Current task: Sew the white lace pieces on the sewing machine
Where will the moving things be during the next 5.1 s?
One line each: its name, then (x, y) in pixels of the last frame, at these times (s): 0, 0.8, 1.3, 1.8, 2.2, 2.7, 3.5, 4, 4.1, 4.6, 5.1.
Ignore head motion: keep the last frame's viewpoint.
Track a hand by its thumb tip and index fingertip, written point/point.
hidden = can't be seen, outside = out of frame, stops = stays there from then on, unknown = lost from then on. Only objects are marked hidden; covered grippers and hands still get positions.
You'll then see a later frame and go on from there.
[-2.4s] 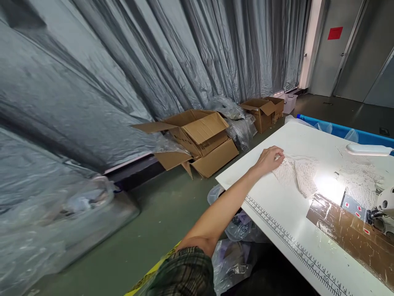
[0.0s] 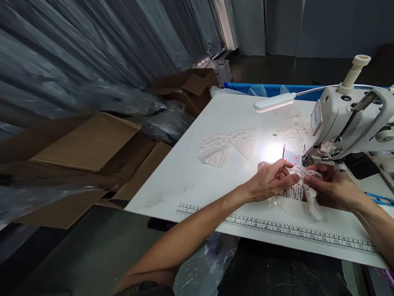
white lace piece: (299, 187) (289, 186) (288, 188) (288, 189) (288, 186) (287, 188) (289, 193) (291, 188) (292, 188) stops
left hand: (302, 177)/(295, 169) (287, 177)/(284, 164) (289, 177)/(284, 163) (288, 178)/(283, 164) (284, 174)/(283, 163) (286, 174)/(282, 163) (297, 185)/(298, 177) (298, 177)/(298, 167) (298, 177)/(297, 166) (298, 175)/(300, 165) (301, 175)/(299, 170)
right hand: (303, 175)/(300, 173) (309, 177)/(299, 167) (309, 181)/(298, 176) (309, 191)/(297, 187) (309, 190)/(297, 186) (309, 191)/(296, 186) (310, 190)/(297, 186) (311, 185)/(296, 177) (311, 184)/(297, 177) stops

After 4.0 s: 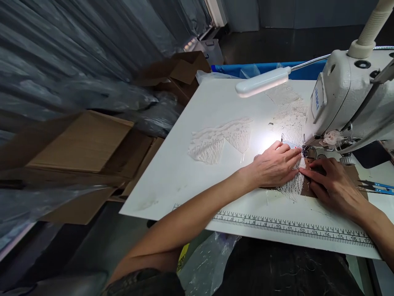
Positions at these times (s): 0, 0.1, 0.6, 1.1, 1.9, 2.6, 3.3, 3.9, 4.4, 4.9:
white lace piece: (291, 183) (292, 182) (293, 181) (295, 181) (297, 173) (290, 161) (295, 162) stops
left hand: (299, 170)/(299, 158) (299, 170)/(297, 158) (299, 169)/(301, 156) (301, 169)/(299, 162) (300, 164)/(299, 155) (291, 135)/(295, 132) (301, 171)/(296, 174) (301, 168)/(298, 171) (298, 177)/(298, 178) (299, 177)/(293, 180)
right hand: (313, 178)/(296, 170) (313, 177)/(297, 170) (314, 176)/(298, 169) (313, 175)/(300, 171) (310, 170)/(301, 159) (316, 172)/(305, 159) (306, 189)/(303, 172) (310, 181)/(297, 174) (313, 181)/(302, 173) (313, 175)/(302, 164)

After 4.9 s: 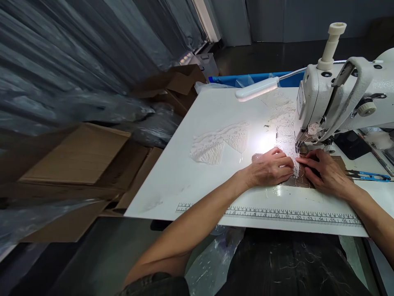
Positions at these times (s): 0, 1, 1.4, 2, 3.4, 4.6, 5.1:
white lace piece: (289, 156) (285, 149) (286, 145) (283, 138) (284, 129) (287, 126) (287, 126)
left hand: (292, 170)/(288, 174) (290, 177)/(288, 171) (291, 174)/(291, 166) (291, 170)/(292, 156) (291, 136)/(289, 125) (198, 136)/(202, 137) (194, 134)/(196, 138)
right hand: (304, 168)/(295, 159) (302, 164)/(295, 159) (304, 164)/(295, 157) (303, 163)/(295, 156) (309, 162)/(303, 153) unknown

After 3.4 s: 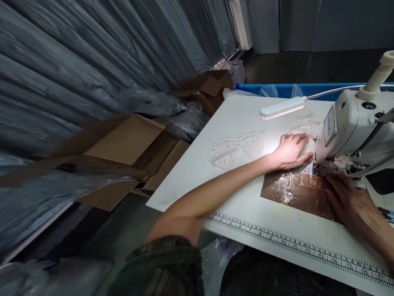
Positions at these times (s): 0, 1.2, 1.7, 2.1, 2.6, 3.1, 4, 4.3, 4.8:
white lace piece: (236, 150) (242, 149) (241, 150) (245, 172) (264, 232) (312, 218) (315, 199) (298, 196) (294, 193)
left hand: (310, 154)/(309, 142) (219, 141)/(222, 142) (216, 139)/(217, 142) (251, 166)/(255, 167) (270, 201)/(286, 195) (288, 206)/(302, 194) (308, 214)/(304, 192) (299, 193)/(295, 171) (290, 189)/(291, 169)

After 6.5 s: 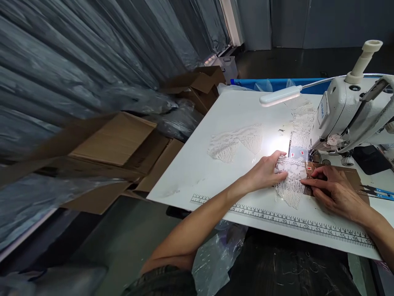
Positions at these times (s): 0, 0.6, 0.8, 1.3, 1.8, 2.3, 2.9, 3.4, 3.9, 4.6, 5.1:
white lace piece: (291, 179) (289, 181) (291, 182) (289, 179) (291, 184) (292, 184) (296, 180) (299, 180) (299, 181) (301, 177) (302, 172)
left hand: (284, 174)/(287, 157) (290, 165)/(292, 160) (296, 181)/(297, 175) (290, 157)/(284, 161) (302, 183)/(300, 176) (305, 186)/(302, 169) (307, 174)/(305, 159) (307, 174)/(305, 160) (308, 173)/(303, 164) (307, 170)/(303, 162) (307, 165)/(305, 157)
right hand: (313, 187)/(299, 183) (312, 187)/(299, 183) (313, 188)/(299, 183) (312, 188)/(299, 183) (313, 188)/(299, 183) (312, 187)/(301, 182) (315, 180)/(303, 174) (315, 178)/(305, 174) (315, 178)/(304, 174) (314, 175)/(307, 168) (314, 173)/(307, 166)

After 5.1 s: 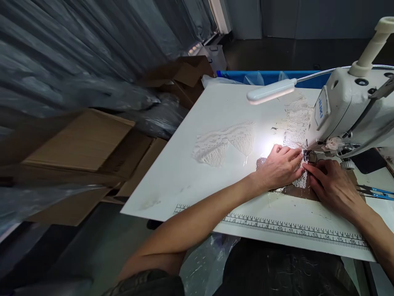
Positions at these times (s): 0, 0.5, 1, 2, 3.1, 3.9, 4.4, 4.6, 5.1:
white lace piece: (298, 173) (291, 166) (297, 165) (298, 167) (296, 167) (295, 165) (297, 165) (296, 163) (296, 157)
left hand: (303, 167)/(300, 157) (298, 141)/(295, 136) (298, 184)/(294, 177) (301, 171)/(301, 172) (303, 181)/(298, 182) (303, 190)/(301, 186) (300, 193)/(301, 187) (300, 193)/(296, 186) (300, 191)/(293, 184)
right hand: (311, 175)/(303, 166) (313, 178)/(303, 167) (323, 170)/(314, 164) (312, 182)/(301, 174) (318, 173)/(305, 165) (315, 175)/(304, 166) (314, 180)/(301, 176) (314, 180)/(301, 175) (313, 177)/(302, 172)

